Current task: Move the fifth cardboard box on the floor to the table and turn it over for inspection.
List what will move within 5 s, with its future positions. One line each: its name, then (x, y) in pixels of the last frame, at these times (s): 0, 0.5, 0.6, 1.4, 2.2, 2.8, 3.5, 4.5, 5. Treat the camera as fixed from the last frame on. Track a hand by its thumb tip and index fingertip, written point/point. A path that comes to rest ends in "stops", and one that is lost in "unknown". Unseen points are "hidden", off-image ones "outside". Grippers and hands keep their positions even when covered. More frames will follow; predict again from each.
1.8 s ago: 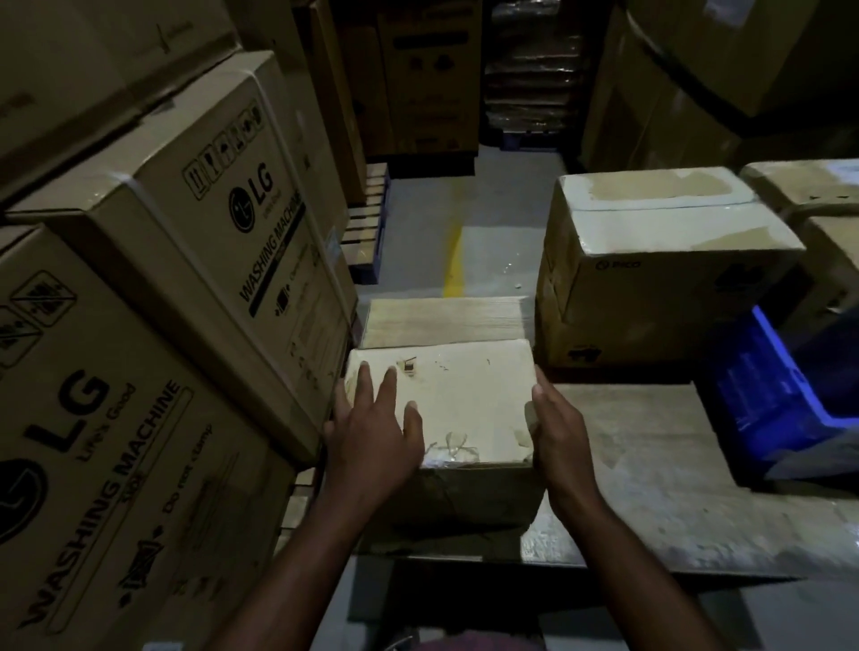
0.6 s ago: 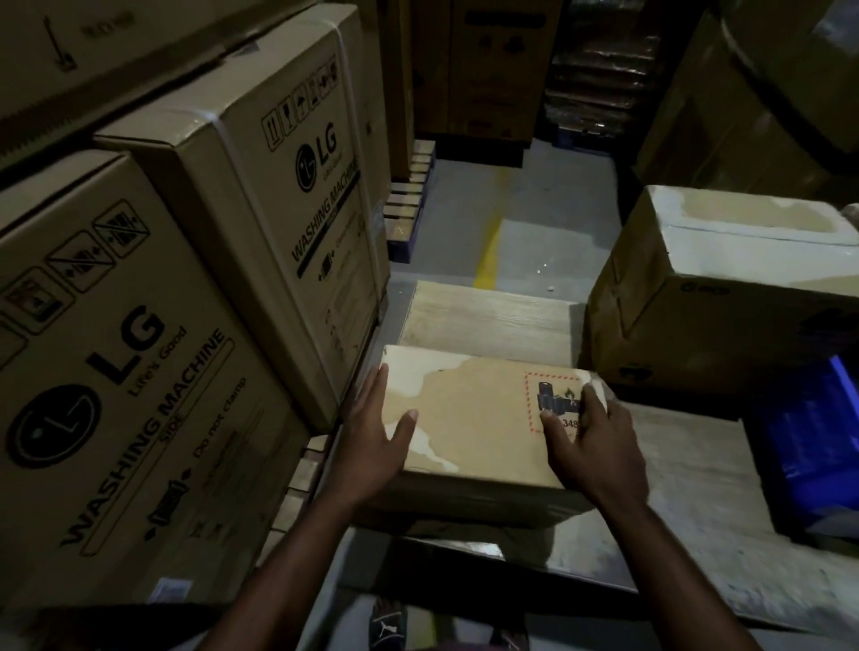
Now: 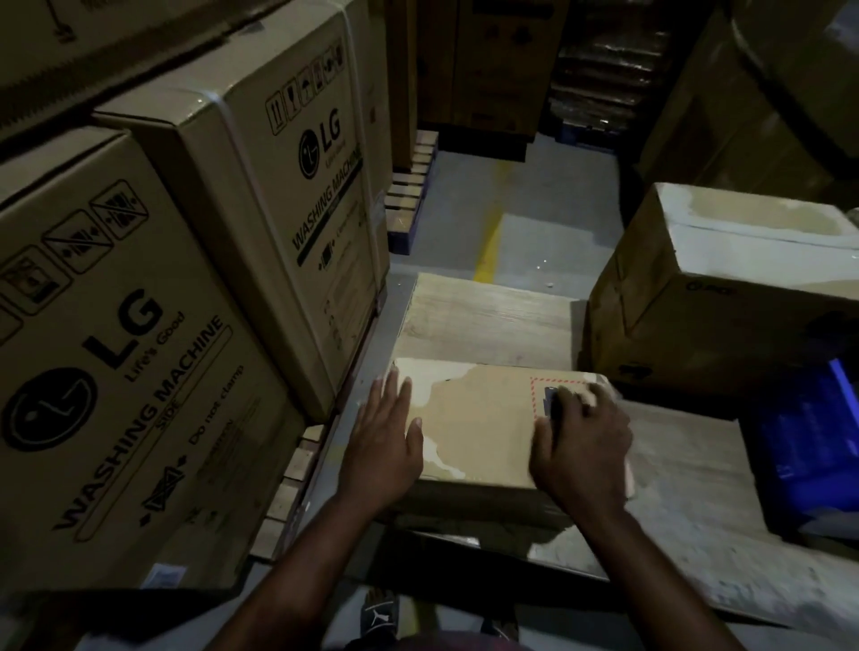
small cardboard box with torn white patches: (494, 440) (506, 436) (505, 435) (505, 441) (502, 441) (551, 413) (526, 433) stops
left hand: (417, 418)/(407, 374) (427, 418)/(423, 372) (429, 418)/(424, 370) (488, 424)/(485, 377) (477, 424)/(467, 382) (458, 424)/(447, 397) (463, 391)/(452, 353) (512, 422)/(505, 362) (529, 423)/(520, 365)
right hand: (543, 423)/(560, 398) (452, 431)/(449, 384) (453, 427)/(451, 385) (537, 425)/(537, 384) (612, 439)/(617, 420) (630, 393)/(649, 341) (532, 420)/(534, 364) (531, 413)/(528, 374) (550, 409)/(541, 372)

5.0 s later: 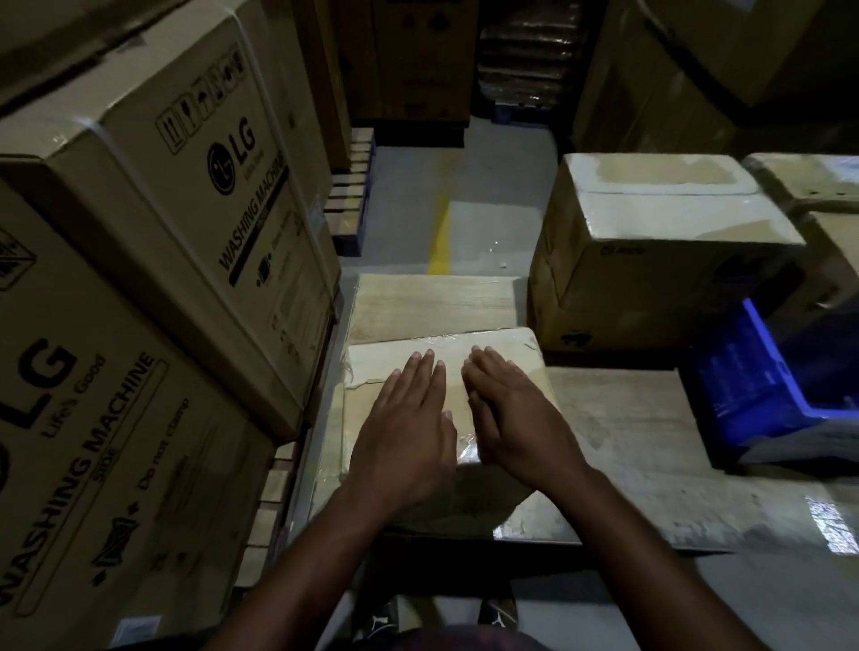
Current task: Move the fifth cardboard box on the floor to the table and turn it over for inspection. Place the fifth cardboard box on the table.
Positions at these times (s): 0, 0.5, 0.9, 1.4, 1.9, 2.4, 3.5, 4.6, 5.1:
small cardboard box with torn white patches: (450, 423) (453, 421) (457, 424) (478, 399) (472, 402) (478, 413) (467, 410) (437, 316) (455, 255)
left hand: (449, 410)/(441, 354) (481, 398)/(467, 345) (383, 358)/(339, 322) (385, 357)/(366, 355) (350, 387)/(358, 402) (420, 464)/(391, 449) (452, 375)/(435, 334) (384, 305)/(366, 308) (415, 272)/(391, 265)
right hand: (474, 393)/(465, 357) (513, 373)/(506, 339) (520, 361)/(544, 341) (545, 338)/(535, 333) (546, 337)/(540, 370) (566, 416)/(567, 434) (530, 471)/(566, 460) (511, 330)/(519, 318) (508, 259)/(515, 236)

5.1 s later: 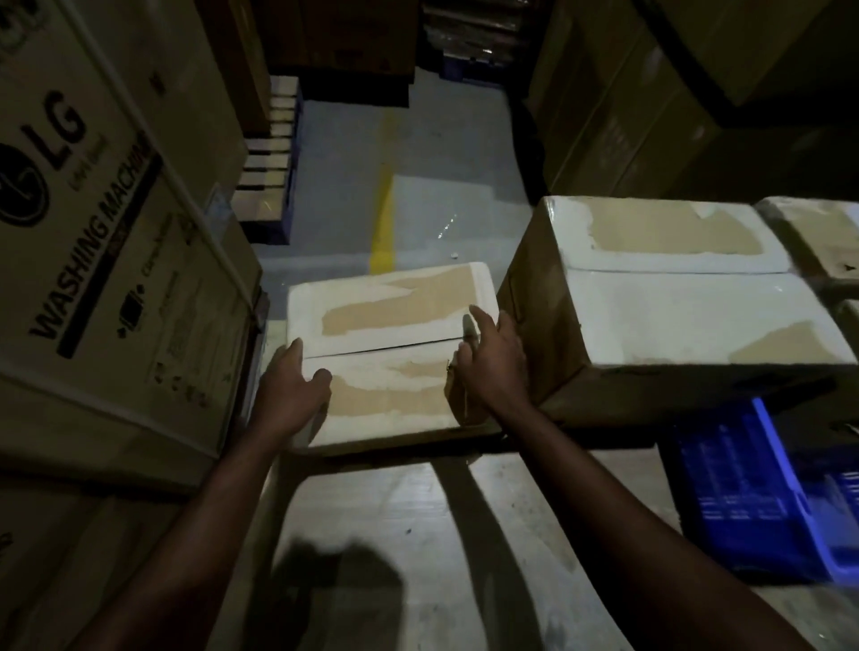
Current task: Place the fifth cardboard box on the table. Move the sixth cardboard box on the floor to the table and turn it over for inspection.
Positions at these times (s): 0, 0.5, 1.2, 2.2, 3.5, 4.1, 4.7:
small cardboard box with torn white patches: (389, 357) (405, 354) (409, 356) (414, 363) stops
left hand: (332, 368)/(301, 344) (359, 369)/(324, 332) (361, 373)/(333, 334) outside unknown
right hand: (465, 345)/(474, 306) (465, 357)/(470, 327) (450, 370)/(467, 336) outside unknown

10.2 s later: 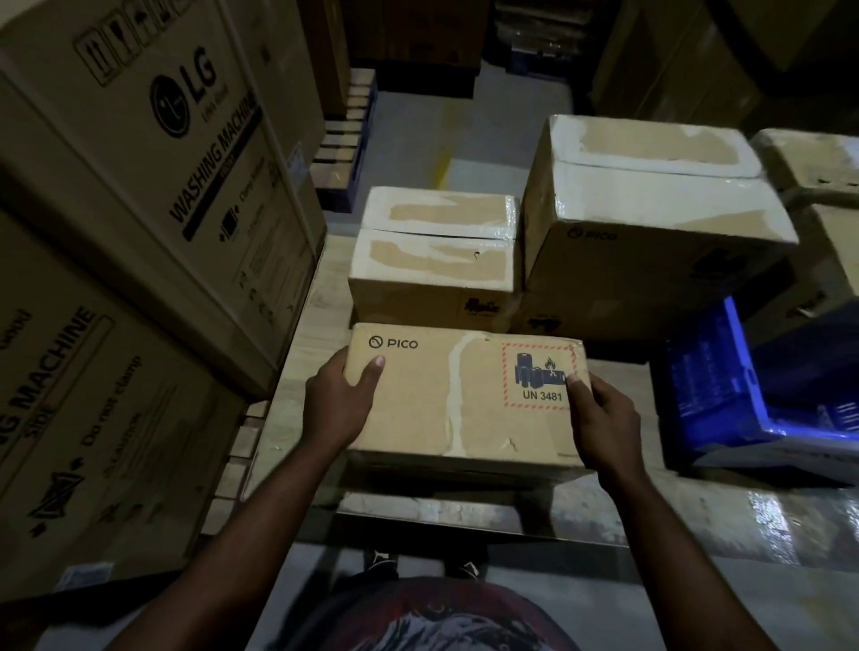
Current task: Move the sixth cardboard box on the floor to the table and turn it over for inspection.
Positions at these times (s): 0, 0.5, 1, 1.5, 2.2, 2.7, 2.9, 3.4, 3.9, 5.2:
small taped brown PICO cardboard box: (467, 400) (470, 407) (466, 419) (458, 413) (454, 407) (456, 405) (459, 412) (468, 422) (464, 411) (449, 389)
left hand: (377, 355)/(371, 351) (330, 445)/(356, 441) (359, 404)/(364, 420) (365, 391)/(364, 403) (364, 395)/(356, 421) (336, 408)/(345, 448) (325, 391)/(341, 422) (351, 399)/(356, 404) (342, 386)/(351, 391) (362, 375)/(347, 325)
right hand: (574, 373)/(561, 370) (578, 473)/(561, 461) (567, 443)/(559, 435) (552, 413)/(545, 414) (553, 422)/(541, 426) (575, 436)/(554, 442) (598, 438)/(569, 428) (593, 428)/(579, 404) (592, 408)/(563, 401) (536, 367)/(539, 341)

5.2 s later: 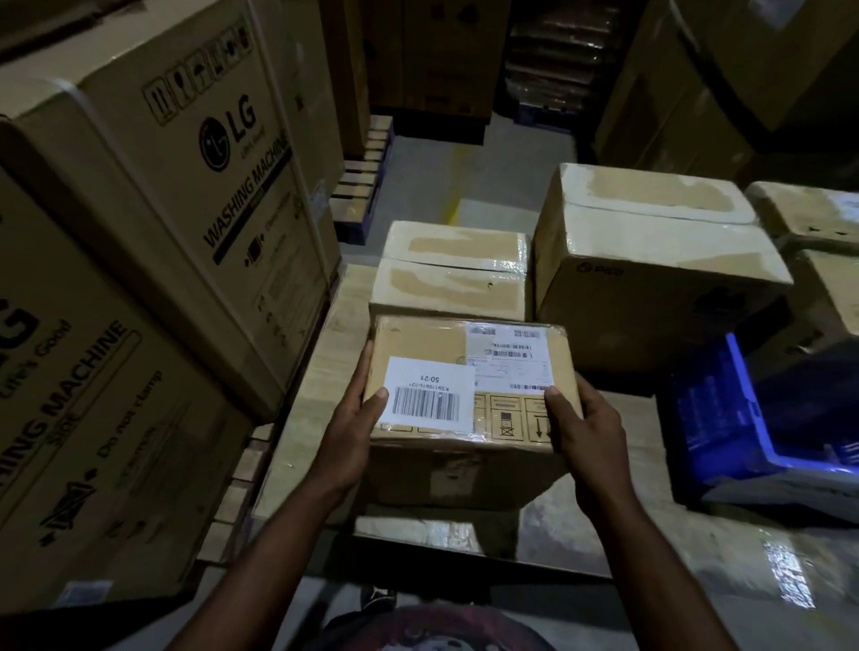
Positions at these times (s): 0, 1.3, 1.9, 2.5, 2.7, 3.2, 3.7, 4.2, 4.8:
small taped brown PICO cardboard box: (467, 405) (447, 399) (463, 407) (478, 399) (489, 396) (461, 380) (442, 394) (454, 410) (453, 410)
left hand: (386, 389)/(374, 341) (397, 363)/(394, 306) (398, 399)/(367, 352) (399, 408)/(370, 363) (399, 410)/(380, 375) (460, 388)/(481, 341) (345, 404)/(373, 358) (360, 426)/(341, 376) (376, 453)/(380, 443)
right hand: (549, 388)/(552, 364) (536, 410)/(561, 399) (552, 410)/(558, 391) (584, 394)/(597, 346) (619, 375)/(600, 333) (497, 401)/(503, 355) (528, 420)/(528, 380) (565, 440)/(545, 416) (537, 446)/(518, 437)

